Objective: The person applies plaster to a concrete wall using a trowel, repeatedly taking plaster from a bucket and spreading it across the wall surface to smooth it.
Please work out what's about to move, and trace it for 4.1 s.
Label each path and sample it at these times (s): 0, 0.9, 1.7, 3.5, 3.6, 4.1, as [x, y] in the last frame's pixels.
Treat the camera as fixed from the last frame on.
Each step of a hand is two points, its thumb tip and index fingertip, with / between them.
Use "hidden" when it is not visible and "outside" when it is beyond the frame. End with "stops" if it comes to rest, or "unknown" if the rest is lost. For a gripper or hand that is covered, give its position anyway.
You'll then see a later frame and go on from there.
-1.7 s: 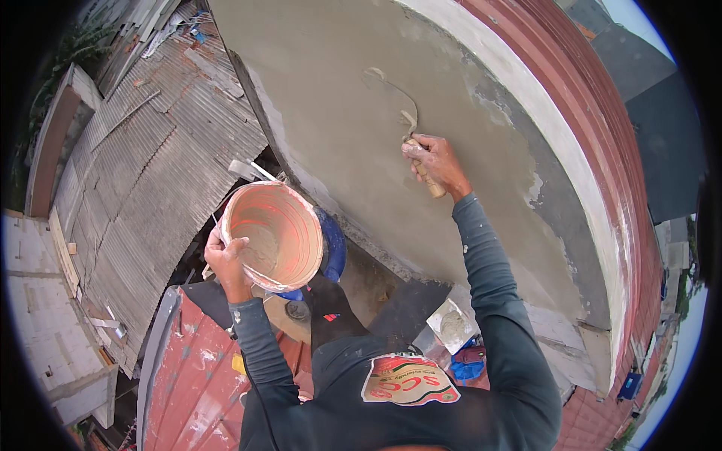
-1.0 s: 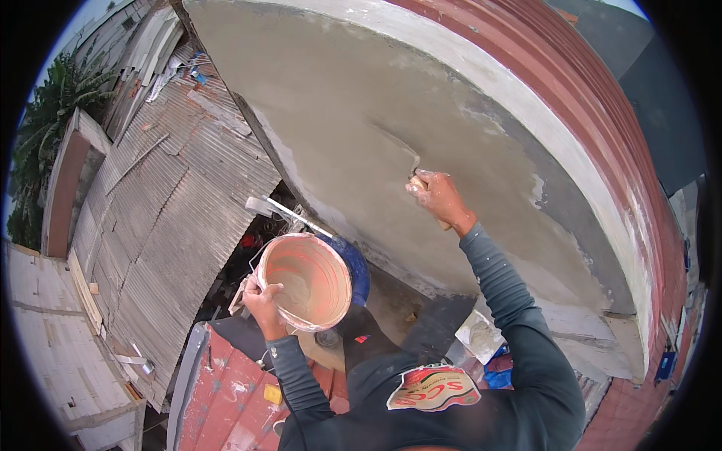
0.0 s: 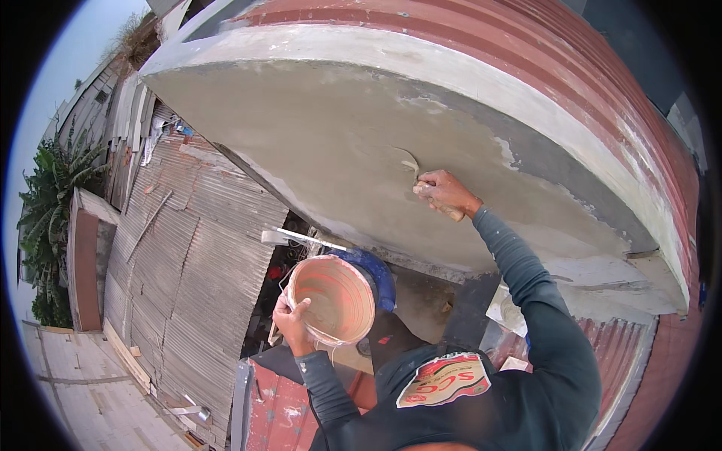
orange plaster bucket: [331, 300] [342, 291] [376, 256] [440, 249] [442, 251] [447, 250]
wooden-handled trowel: [414, 171] [463, 142] [487, 226] [444, 267] [466, 237] [457, 244]
left hand: [308, 301]/[295, 285] [320, 295]/[306, 277] [354, 252]/[337, 235] [407, 246]/[394, 214] [410, 249]/[398, 218] [419, 247]/[406, 219]
right hand: [417, 190]/[420, 193] [476, 177]/[467, 166] [498, 261]/[498, 243] [460, 294]/[463, 291] [471, 281]/[474, 279] [464, 280]/[468, 271]

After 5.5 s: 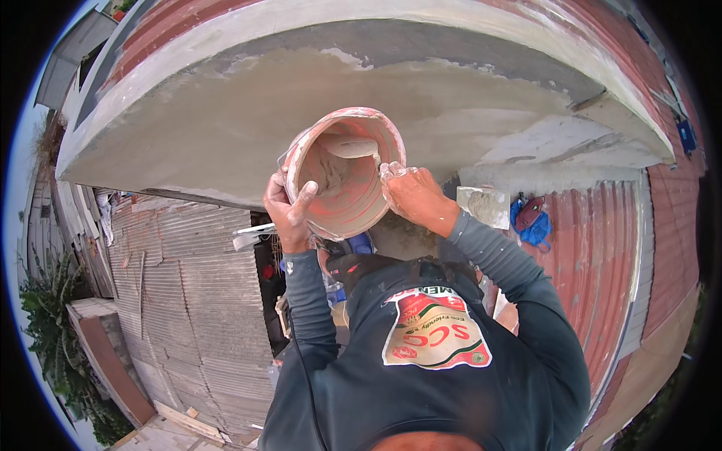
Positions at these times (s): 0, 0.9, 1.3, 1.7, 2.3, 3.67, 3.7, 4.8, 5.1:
orange plaster bucket: [344, 173] [340, 170] [339, 171] [340, 171] [342, 163] [392, 192] [391, 194] [409, 173] [338, 175]
wooden-handled trowel: [370, 153] [376, 186] [376, 184] [374, 169] [392, 157] [497, 234] [495, 234] [458, 212] [437, 215]
left hand: [314, 182]/[296, 165] [320, 179]/[305, 171] [321, 180]/[306, 179] [327, 180]/[309, 173] [346, 192]/[327, 200] [368, 186]/[355, 181] [368, 188]/[356, 184] [378, 166]/[366, 160] [305, 176]/[293, 170]
right hand: [393, 192]/[395, 186] [399, 206]/[403, 201] [396, 205]/[401, 202] [392, 201]/[397, 199] [395, 189]/[400, 187] [494, 241]/[489, 243] [492, 240]/[487, 243] [464, 246]/[470, 233] [456, 238]/[458, 223]

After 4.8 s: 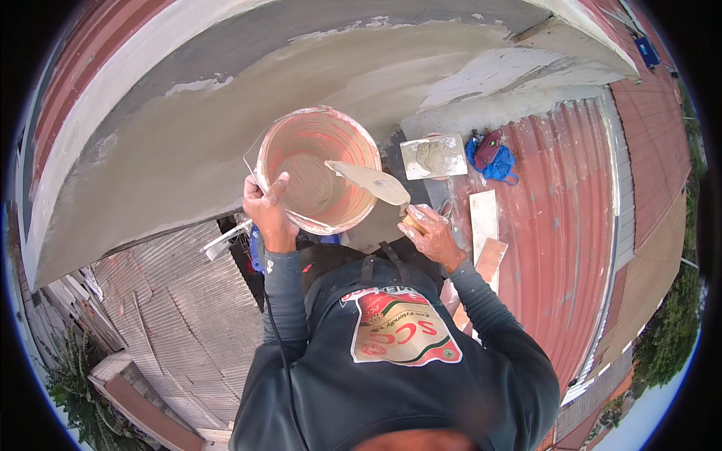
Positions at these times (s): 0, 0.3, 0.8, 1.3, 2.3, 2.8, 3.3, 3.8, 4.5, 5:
orange plaster bucket: [318, 170] [243, 200] [228, 218] [224, 231] [229, 266] [236, 268] [241, 265] [241, 260] [243, 259] [246, 264]
wooden-handled trowel: [389, 193] [367, 202] [326, 179] [367, 105] [374, 57] [364, 55] [378, 69] [371, 76] [352, 84] [358, 98]
left hand: [282, 176]/[268, 173] [212, 215]/[200, 212] [202, 224]/[186, 224] [196, 248]/[186, 251] [204, 287]/[195, 287] [210, 284]/[203, 285] [214, 280]/[206, 278] [213, 275]/[205, 274] [214, 276]/[206, 274] [219, 278]/[210, 277]
right hand: [405, 228]/[408, 213] [395, 222]/[392, 205] [376, 177]/[354, 166] [391, 140]/[392, 117] [394, 85]/[397, 73] [388, 86]/[391, 74] [401, 93]/[401, 77] [391, 96]/[399, 87] [369, 99]/[374, 89] [375, 110]/[382, 109]

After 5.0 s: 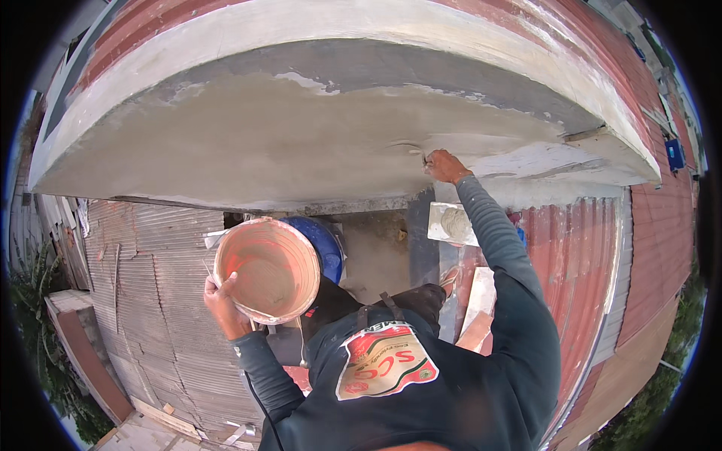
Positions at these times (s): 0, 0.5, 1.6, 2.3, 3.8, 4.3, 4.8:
orange plaster bucket: [266, 271] [268, 264] [276, 260] [280, 253] [243, 219] [250, 213] [240, 209]
wooden-handled trowel: [415, 151] [432, 155] [467, 124] [455, 124] [272, 280] [310, 182] [281, 222]
left hand: [235, 274]/[225, 270] [237, 267]/[227, 263] [242, 262]/[232, 255] [247, 255]/[236, 250] [197, 310]/[170, 276] [195, 253]/[185, 227] [181, 248]/[172, 226]
right hand: [427, 167]/[433, 168] [444, 169]/[450, 160] [479, 147]/[483, 137] [471, 146]/[474, 134] [282, 266]/[276, 290] [321, 237]/[325, 227] [310, 265]/[319, 257]

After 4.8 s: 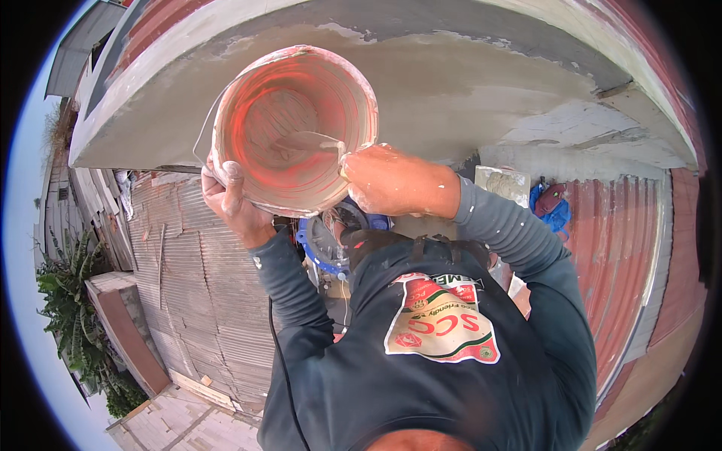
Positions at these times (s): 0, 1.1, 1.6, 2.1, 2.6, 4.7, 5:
orange plaster bucket: [294, 131] [281, 123] [274, 123] [260, 128] [218, 153] [236, 159] [230, 184]
wooden-handled trowel: [332, 147] [331, 128] [324, 114] [305, 86] [305, 101] [343, 148] [384, 165]
left hand: [235, 163]/[228, 149] [247, 155]/[235, 150] [236, 162]/[218, 155] [233, 164]/[220, 157] [235, 211]/[217, 224] [193, 193]/[186, 193] [193, 208]/[193, 212]
right hand: [359, 187]/[368, 181] [366, 173]/[353, 156] [371, 156]/[348, 126] [356, 145]/[333, 115] [334, 142]/[336, 135] [383, 178]/[374, 155] [423, 189]/[411, 169]

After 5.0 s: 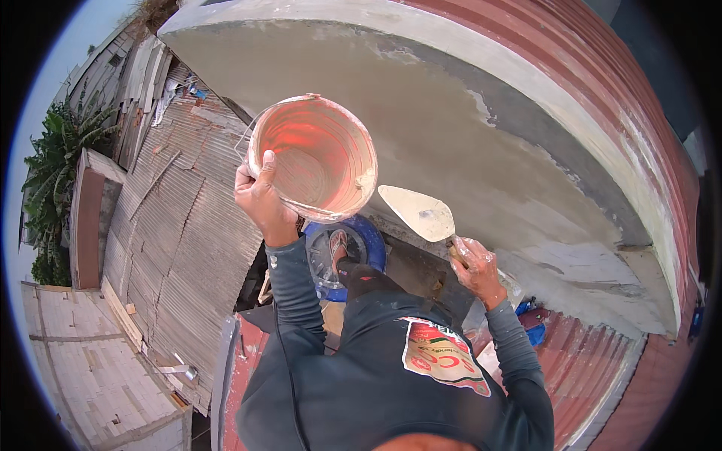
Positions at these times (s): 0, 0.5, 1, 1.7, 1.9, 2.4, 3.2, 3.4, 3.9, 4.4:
orange plaster bucket: [312, 158] [306, 183] [264, 226] [283, 245] [288, 248] [285, 250] [276, 230] [274, 207] [297, 166] [297, 148]
wooden-handled trowel: [435, 223] [369, 226] [304, 90] [304, 67] [315, 97] [325, 91] [346, 57] [373, 72] [347, 138] [326, 209]
left hand: [265, 155]/[262, 158] [278, 166]/[272, 170] [235, 236]/[239, 244] [257, 256]/[255, 255] [261, 255]/[261, 256] [261, 256]/[260, 258] [272, 232]/[257, 229] [264, 213]/[254, 214] [287, 174]/[276, 168] [245, 210]/[211, 178]
right hand: [455, 259]/[455, 238] [406, 242]/[388, 224] [310, 116]/[314, 111] [305, 94]/[313, 77] [318, 115]/[322, 105] [328, 111]/[333, 102] [352, 86]/[357, 73] [384, 111]/[384, 93] [362, 179]/[363, 172] [340, 206]/[337, 225]

